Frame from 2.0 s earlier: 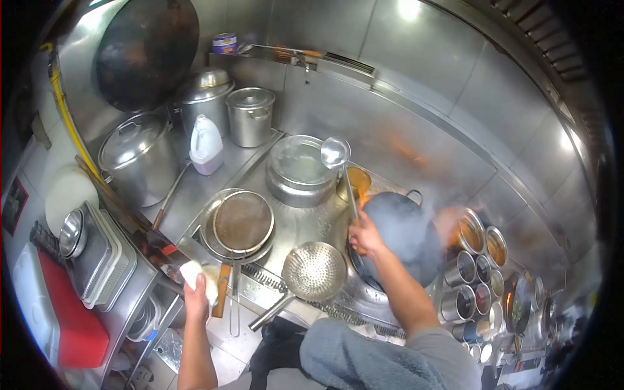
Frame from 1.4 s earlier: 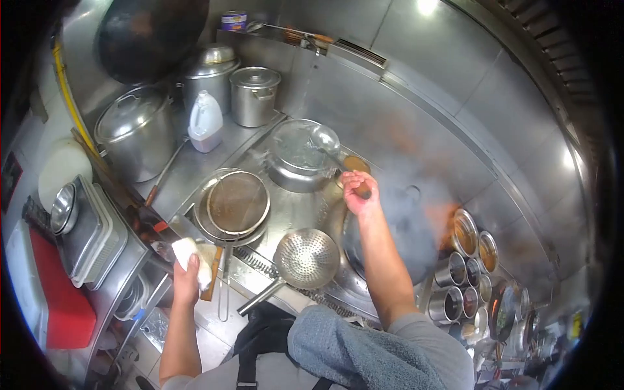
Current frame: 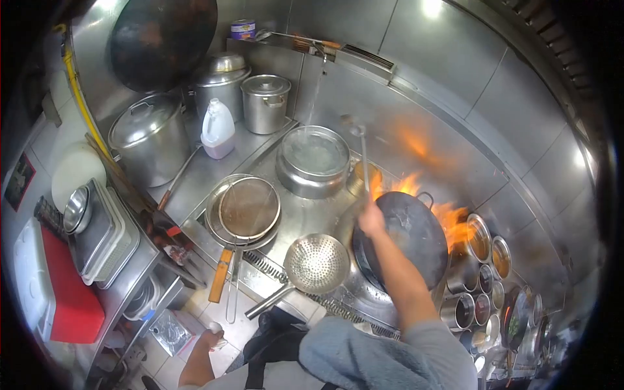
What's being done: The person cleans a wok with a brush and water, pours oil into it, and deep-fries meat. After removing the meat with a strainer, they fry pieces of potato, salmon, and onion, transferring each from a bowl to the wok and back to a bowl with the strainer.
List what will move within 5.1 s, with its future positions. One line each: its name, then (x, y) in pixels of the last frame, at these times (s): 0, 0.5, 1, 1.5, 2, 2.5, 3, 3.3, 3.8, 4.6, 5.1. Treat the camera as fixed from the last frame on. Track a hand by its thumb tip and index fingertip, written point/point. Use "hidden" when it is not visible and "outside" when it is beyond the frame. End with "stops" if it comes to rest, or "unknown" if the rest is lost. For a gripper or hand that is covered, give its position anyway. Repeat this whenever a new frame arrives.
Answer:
long steel ladle: (365, 158) (320, 159) (438, 237) (465, 307) (435, 335) (435, 323) stops
folded white cloth: (215, 332) (200, 344) (263, 335) (358, 308) (383, 287) (364, 263) (366, 261) (367, 261) (364, 258) (362, 252) (362, 252)
bamboo wok brush: (409, 334) (409, 334) (409, 334) (409, 334) (409, 334) (442, 297) (393, 263) (399, 236) (400, 240) (388, 225) (397, 233)
left hand: (225, 332)/(217, 336) (209, 343)/(203, 348) (264, 344)/(261, 339) (365, 298)/(360, 304) (392, 286)/(389, 282) (378, 264)/(356, 255) (376, 266)/(360, 258) (377, 267)/(360, 259) (371, 264)/(359, 253) (374, 259)/(363, 249) (370, 260)/(355, 248)
right hand: (365, 210)/(372, 186) (354, 165)/(349, 166) (444, 249)/(443, 251) (436, 357)/(452, 340) (412, 364)/(425, 351) (437, 322)/(450, 302) (402, 261)/(405, 258) (399, 233)/(403, 238) (406, 251)/(409, 247) (393, 240)/(398, 233) (401, 242)/(405, 240)

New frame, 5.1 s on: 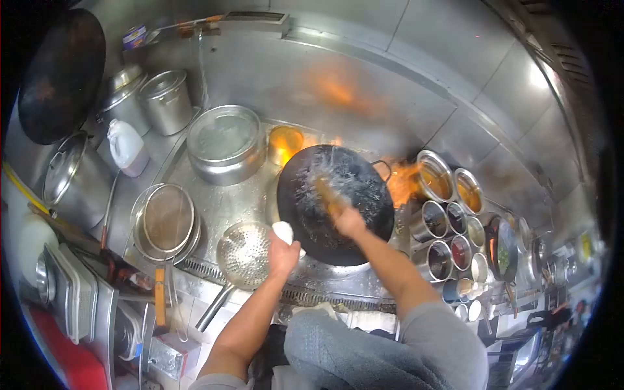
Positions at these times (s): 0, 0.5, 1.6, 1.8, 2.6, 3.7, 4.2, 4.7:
black wok: (335, 204) (338, 205) (328, 208) (329, 209) (335, 208) (319, 209) stops
bamboo wok brush: (330, 197) (331, 204) (335, 211) (325, 227) (341, 183) (338, 190) (330, 205) (330, 213)
right hand: (333, 207)/(339, 203) (338, 220)/(345, 214) (338, 211)/(340, 211) (334, 233)/(336, 223) (350, 201)/(359, 203) (344, 198)/(348, 197) (331, 211)/(337, 208) (339, 220)/(341, 216)

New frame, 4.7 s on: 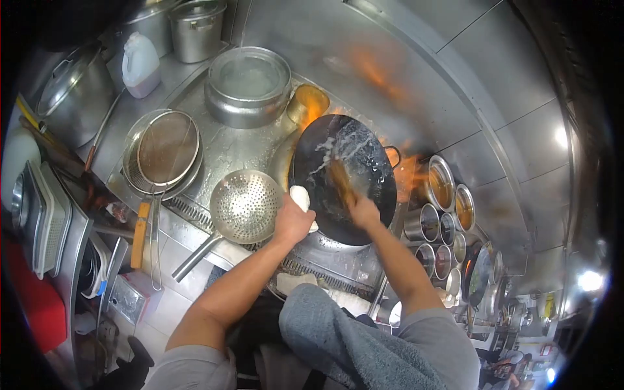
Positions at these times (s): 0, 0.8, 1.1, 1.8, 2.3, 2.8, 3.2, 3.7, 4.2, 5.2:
folded white cloth: (300, 200) (303, 199) (303, 202) (300, 199) (301, 199) (299, 198) (298, 198) (295, 193) (296, 191) (293, 172)
bamboo wok brush: (343, 185) (337, 162) (352, 228) (331, 167) (355, 156) (366, 164) (397, 187) (371, 229) (351, 216) (351, 179)
left hand: (309, 210)/(290, 197) (309, 213)/(288, 200) (312, 213)/(291, 200) (309, 209)/(290, 196) (309, 208)/(291, 195) (308, 208)/(292, 194) (308, 207)/(293, 193) (305, 203)/(293, 191) (304, 203)/(295, 192) (298, 184)/(280, 165)
right hand: (351, 195)/(353, 191) (341, 181)/(338, 180) (370, 231)/(365, 217) (341, 181)/(345, 171) (356, 167)/(357, 166) (368, 172)/(370, 173) (404, 197)/(407, 193) (383, 245)/(383, 226) (359, 223)/(360, 215) (358, 188)/(363, 180)

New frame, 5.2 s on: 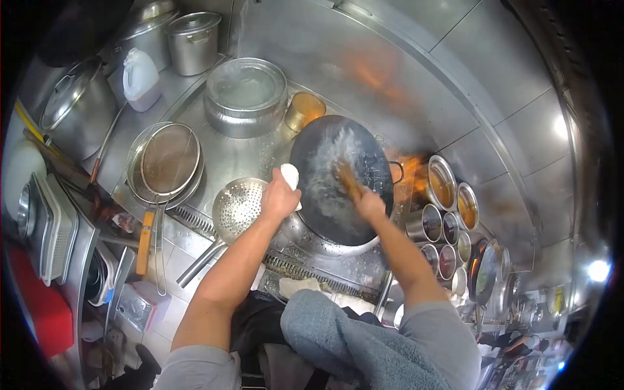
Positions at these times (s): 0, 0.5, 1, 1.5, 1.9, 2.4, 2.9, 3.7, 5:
folded white cloth: (290, 177) (288, 176) (289, 177) (289, 177) (290, 177) (315, 198) (382, 263) (317, 236) (327, 242)
black wok: (341, 180) (341, 180) (341, 179) (342, 178) (343, 181) (357, 192) (390, 209) (349, 188) (351, 185)
bamboo wok brush: (349, 182) (353, 184) (354, 196) (354, 191) (396, 236) (400, 289) (410, 267) (454, 211) (337, 200)
left hand: (294, 189)/(277, 172) (294, 189)/(276, 175) (295, 191)/(278, 175) (295, 190)/(276, 173) (297, 186)/(295, 181) (318, 209)/(308, 192) (377, 265)/(371, 246) (330, 238)/(319, 228) (335, 240)/(328, 234)
right hand: (356, 191)/(361, 183) (358, 193)/(362, 191) (356, 201)/(364, 198) (355, 193)/(360, 196) (409, 248)/(413, 241) (409, 304)/(414, 298) (420, 276)/(413, 271) (459, 221)/(457, 211) (355, 206)/(355, 196)

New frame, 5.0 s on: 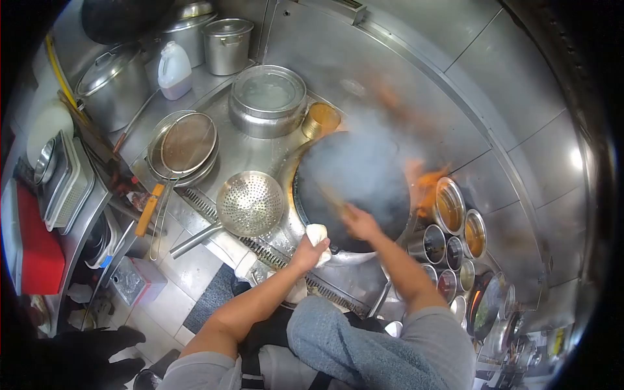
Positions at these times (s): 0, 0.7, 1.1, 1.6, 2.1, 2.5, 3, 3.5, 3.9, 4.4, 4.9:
long steel ladle: (381, 295) (381, 295) (381, 295) (381, 295) (373, 310) (376, 306) (372, 304) (420, 272) (360, 154) (237, 157) (222, 171)
folded white cloth: (318, 239) (310, 240) (244, 248) (240, 257) (240, 257) (240, 257) (239, 255) (238, 252) (236, 249) (146, 190) (149, 161)
bamboo wok brush: (336, 203) (326, 215) (438, 200) (356, 291) stops
nested mesh strainers with wooden and wire handles: (187, 145) (187, 145) (187, 145) (187, 145) (191, 146) (185, 148) (354, 190) (362, 200) stops
left hand: (326, 238)/(321, 233) (314, 235)/(311, 233) (247, 254)/(241, 238) (230, 248)/(220, 219) (155, 219)/(152, 189) (169, 218)/(167, 213) (332, 246)/(327, 249) (240, 250)/(224, 232) (234, 253)/(227, 235) (147, 181)/(149, 189) (153, 160)/(151, 157)
right hand: (351, 209)/(354, 201) (338, 227)/(337, 216) (436, 210)/(441, 204) (350, 305)/(360, 296) (346, 349)/(368, 340) (334, 365)/(356, 359) (338, 348)/(346, 347) (373, 338)/(380, 334) (346, 277)/(344, 244) (246, 205)/(252, 193) (220, 204)/(223, 194)

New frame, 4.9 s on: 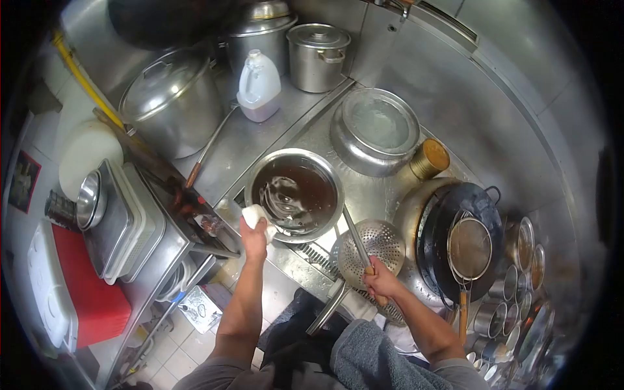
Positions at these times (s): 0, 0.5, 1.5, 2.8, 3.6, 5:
long steel ladle: (354, 232) (417, 268) (486, 326) (483, 332) (485, 327) (467, 351)
folded white cloth: (257, 219) (320, 209) (499, 243) (508, 238) (535, 234) (555, 258)
steel oil bowl: (293, 195) (371, 202) (471, 249) (469, 251) (484, 244) (507, 229)
left hand: (263, 217)/(256, 210) (326, 205)/(321, 194) (489, 233)/(484, 216) (497, 229)/(491, 209) (526, 226)/(523, 201) (542, 252)/(553, 232)
right hand: (362, 276)/(362, 262) (418, 322)/(421, 309) (480, 354)/(480, 349) (475, 357)/(476, 355) (477, 349)/(477, 347) outside/(473, 382)

